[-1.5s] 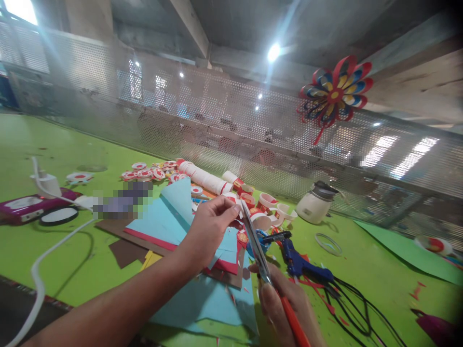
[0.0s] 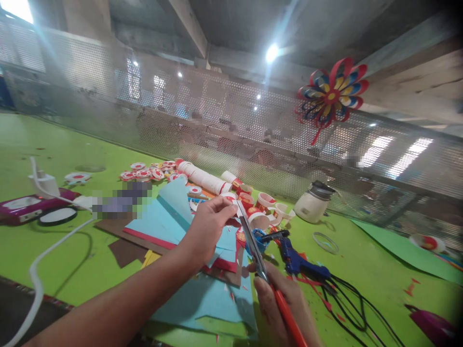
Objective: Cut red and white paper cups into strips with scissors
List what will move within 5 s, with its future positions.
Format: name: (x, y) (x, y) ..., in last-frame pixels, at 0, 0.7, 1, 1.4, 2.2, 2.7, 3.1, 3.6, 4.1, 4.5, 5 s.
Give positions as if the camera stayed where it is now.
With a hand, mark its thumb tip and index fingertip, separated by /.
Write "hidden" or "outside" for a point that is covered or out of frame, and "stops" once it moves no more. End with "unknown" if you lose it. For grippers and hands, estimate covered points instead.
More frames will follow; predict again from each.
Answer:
large scissors with red and yellow handles: (263, 276) (262, 273) (260, 279) (271, 267) (272, 271) (272, 272) (272, 273) (274, 269) (272, 268) stops
small red and white paper cup piece: (234, 203) (234, 201) (228, 199) (236, 207) (234, 209) (234, 209) (233, 209) (238, 213) stops
left hand: (241, 207)/(238, 214) (241, 205)/(243, 208) (231, 198)/(232, 199) (241, 207)/(237, 212) (241, 218)/(236, 222) (243, 217)/(237, 222) (242, 218)/(237, 222) (240, 203)/(238, 217) (243, 214)/(238, 222) (243, 217)/(240, 223) (244, 217)/(242, 222)
right hand: (255, 277)/(246, 277) (256, 272)/(244, 273) (260, 282)/(243, 284) (271, 271)/(264, 288) (267, 279)/(253, 268) (265, 278)/(250, 266) (264, 280)/(251, 266) (266, 270)/(257, 274) (267, 272)/(254, 270) (266, 274)/(264, 292) (267, 269)/(253, 263)

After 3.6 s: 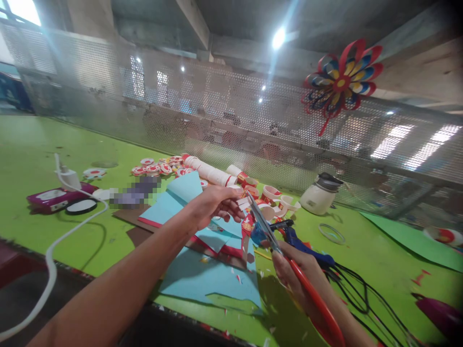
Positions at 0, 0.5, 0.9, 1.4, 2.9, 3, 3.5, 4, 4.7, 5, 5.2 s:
large scissors with red and yellow handles: (278, 253) (276, 251) (274, 251) (275, 251) (278, 253) (279, 251) (275, 251) (284, 241) (267, 266) stops
small red and white paper cup piece: (243, 201) (243, 202) (244, 203) (244, 203) (245, 204) (246, 204) (246, 202) (257, 214) (249, 209) (254, 214) (256, 221)
left hand: (245, 193)/(243, 206) (248, 203)/(243, 210) (248, 205)/(245, 211) (248, 206)/(247, 210) (249, 206)/(245, 211) (249, 206)/(246, 210) (247, 201)/(245, 205) (258, 216)/(255, 219) (250, 209)/(250, 210) (253, 218)/(254, 221) (259, 227)/(258, 229)
right hand: (270, 253)/(262, 258) (271, 255)/(259, 254) (270, 257)/(268, 273) (271, 252)/(258, 248) (271, 253)/(260, 254) (272, 251)/(261, 252) (263, 250)/(265, 264) (271, 244)/(270, 249) (272, 273)/(266, 259) (267, 234)/(263, 230) (259, 221)/(259, 229)

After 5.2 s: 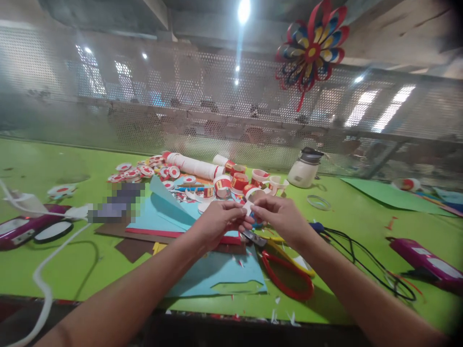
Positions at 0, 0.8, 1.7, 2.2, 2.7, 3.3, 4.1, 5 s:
left hand: (250, 212)/(251, 215) (254, 214)/(258, 221) (265, 221)/(259, 227) (260, 213)/(256, 218) (253, 208)/(250, 211) (253, 212)/(252, 217) (252, 211)/(247, 200) (254, 212)/(254, 215)
right hand: (250, 207)/(252, 214) (254, 211)/(256, 216) (254, 212)/(258, 218) (258, 208)/(260, 216) (254, 212)/(252, 219) (250, 216)/(251, 223) (257, 213)/(257, 220) (254, 214)/(256, 225)

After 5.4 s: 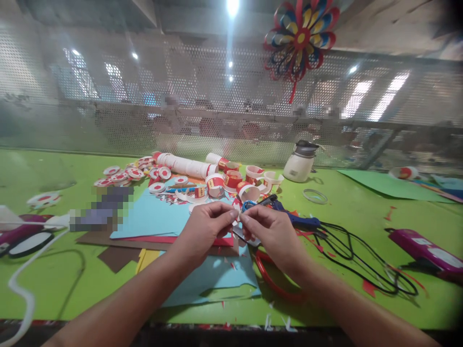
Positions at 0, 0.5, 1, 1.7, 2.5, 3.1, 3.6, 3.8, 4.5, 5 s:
large scissors with red and yellow handles: (257, 248) (257, 248) (257, 248) (257, 248) (257, 248) (255, 246) (248, 243) stops
small red and white paper cup piece: (238, 211) (238, 212) (238, 212) (238, 212) (228, 206) (223, 203) (219, 197) (222, 197) (226, 204) (226, 204)
left hand: (242, 212)/(241, 218) (243, 212)/(240, 219) (241, 211)/(238, 220) (241, 212)/(237, 221) (234, 209)/(226, 214) (229, 201)/(222, 209) (224, 195)/(219, 204) (227, 196)/(221, 206) (229, 199)/(223, 207) (230, 198)/(223, 207)
right hand: (239, 216)/(241, 227) (239, 216)/(241, 228) (239, 217)/(241, 229) (238, 218)/(239, 230) (268, 250)/(266, 247) (276, 257)/(257, 239) unknown

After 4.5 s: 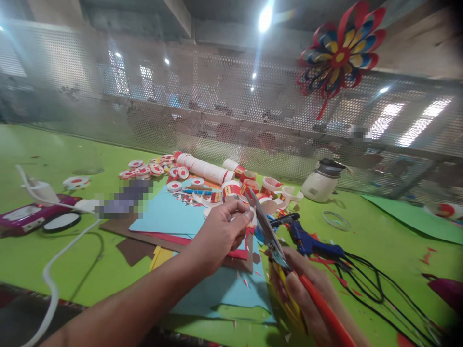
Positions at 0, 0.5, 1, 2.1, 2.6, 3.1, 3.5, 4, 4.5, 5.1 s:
large scissors with red and yellow handles: (283, 264) (282, 265) (281, 265) (283, 267) (281, 265) (272, 268) (274, 276) stops
small red and white paper cup piece: (252, 217) (252, 217) (252, 217) (252, 217) (251, 216) (249, 213) (252, 214) (252, 219) (248, 233) (240, 234)
left hand: (257, 212)/(249, 220) (257, 211)/(249, 220) (258, 210)/(248, 219) (258, 212)/(248, 220) (255, 212)/(248, 220) (254, 214)/(248, 219) (257, 218)/(252, 220) (256, 222)/(250, 225) (237, 199)/(243, 214) (235, 201)/(249, 205)
right hand: (284, 272)/(262, 253) (281, 273)/(265, 258) (281, 272)/(265, 257) (277, 275)/(263, 257) (271, 269)/(265, 260) (278, 280)/(270, 263) (277, 266)/(272, 251) (251, 228)/(258, 243) (248, 241)/(254, 253) (239, 238)/(241, 254)

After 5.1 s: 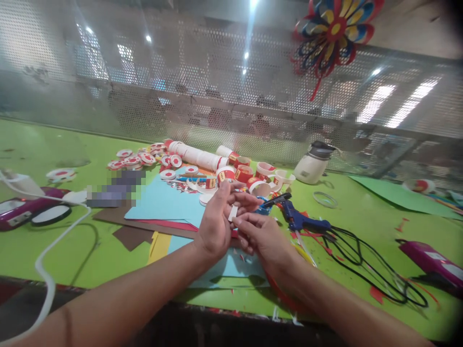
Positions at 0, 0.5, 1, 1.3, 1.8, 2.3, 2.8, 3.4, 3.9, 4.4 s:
large scissors with red and yellow handles: (279, 265) (279, 265) (279, 265) (279, 265) (279, 265) (279, 265) (279, 265) (274, 262) (271, 250) (285, 242)
small red and white paper cup piece: (234, 213) (238, 217) (238, 215) (252, 208) (252, 216) hidden hidden hidden hidden hidden
left hand: (228, 181)/(242, 186) (234, 186)/(243, 175) (234, 186)/(245, 178) (260, 208)/(256, 209) (260, 215)/(251, 217) (198, 195)/(189, 197) (176, 209)/(172, 211) (201, 170)/(197, 177) (222, 171)/(219, 168) (232, 169)/(230, 165)
right hand: (233, 217)/(236, 231) (233, 219)/(241, 231) (235, 219)/(241, 224) (246, 217)/(249, 219) (248, 219)/(252, 224) (260, 204)/(259, 214) (251, 215)/(251, 226) (288, 273)/(269, 252) (287, 272)/(268, 244) (279, 248)/(276, 237)

